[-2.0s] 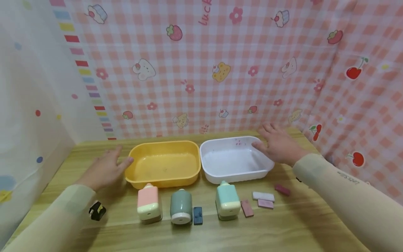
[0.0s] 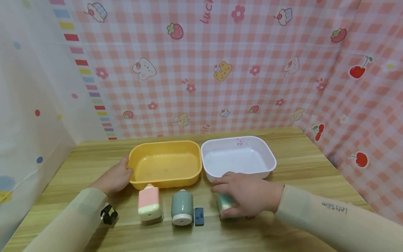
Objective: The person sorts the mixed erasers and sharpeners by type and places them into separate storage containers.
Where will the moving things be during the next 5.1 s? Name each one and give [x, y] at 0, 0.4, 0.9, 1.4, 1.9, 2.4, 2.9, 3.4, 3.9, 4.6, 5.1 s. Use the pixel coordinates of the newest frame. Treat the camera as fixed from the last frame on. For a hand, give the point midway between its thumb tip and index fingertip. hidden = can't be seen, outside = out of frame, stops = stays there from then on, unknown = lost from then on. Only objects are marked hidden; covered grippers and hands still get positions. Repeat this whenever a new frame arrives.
mint and cream pencil sharpener: [227, 202] [226, 204] [226, 204] [227, 204] [226, 204] [223, 202] [220, 197] [217, 196] [214, 193] [201, 175] [192, 167]
right hand: [214, 199] [217, 203] [218, 204] [218, 204] [218, 204] [216, 201] [214, 196] [211, 196] [206, 192] [194, 174] [185, 166]

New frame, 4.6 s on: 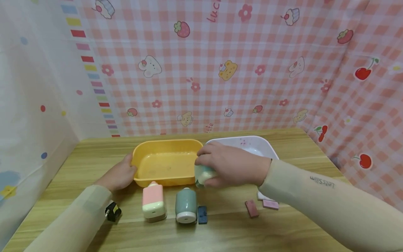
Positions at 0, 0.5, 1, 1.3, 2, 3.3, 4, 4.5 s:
mint and cream pencil sharpener: [205, 174] [195, 166] [187, 159] [179, 158] [166, 162] [155, 166] [152, 166] [149, 165]
right hand: [199, 172] [189, 164] [181, 159] [174, 158] [159, 160] [149, 165] [149, 163] [145, 162]

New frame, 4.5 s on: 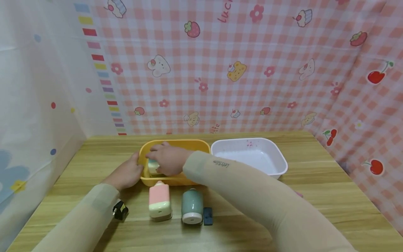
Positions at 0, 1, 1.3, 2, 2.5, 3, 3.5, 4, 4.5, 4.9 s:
right hand: [152, 161] [160, 157] [164, 161] [176, 180] [180, 198] [184, 206] [186, 211] stops

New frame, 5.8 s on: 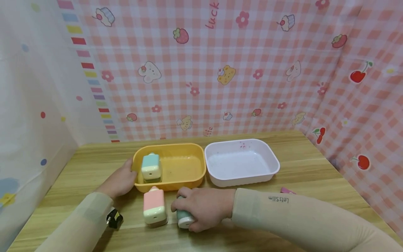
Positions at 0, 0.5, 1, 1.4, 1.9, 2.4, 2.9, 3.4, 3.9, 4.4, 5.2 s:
gray-green round pencil sharpener: [185, 213] [184, 208] [182, 199] [180, 190] [176, 175] [172, 162] [171, 163] [169, 166] [168, 168] stops
right hand: [180, 216] [178, 209] [176, 201] [174, 190] [170, 173] [166, 163] [166, 164] [166, 167] [164, 166] [164, 165] [166, 163]

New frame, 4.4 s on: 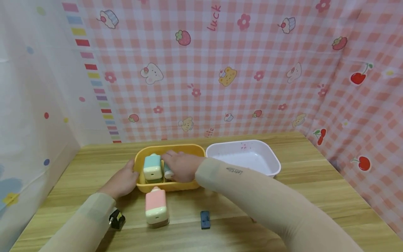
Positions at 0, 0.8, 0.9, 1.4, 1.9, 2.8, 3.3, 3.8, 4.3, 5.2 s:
right hand: [165, 165] [168, 163] [167, 164] [168, 163] [168, 163] [168, 163] [168, 162] [163, 160] [144, 190] [150, 207]

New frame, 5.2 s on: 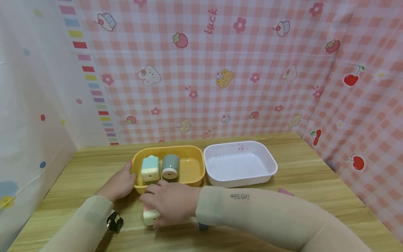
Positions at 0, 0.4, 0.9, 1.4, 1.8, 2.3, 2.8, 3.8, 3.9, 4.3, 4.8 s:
pink and cream pencil sharpener: [152, 210] [152, 211] [152, 211] [152, 213] [153, 215] [153, 218] [151, 217] [158, 190] [161, 184] [169, 171] [180, 163]
right hand: [148, 209] [148, 210] [149, 209] [149, 212] [150, 214] [150, 216] [148, 215] [154, 187] [156, 182] [164, 169] [174, 160]

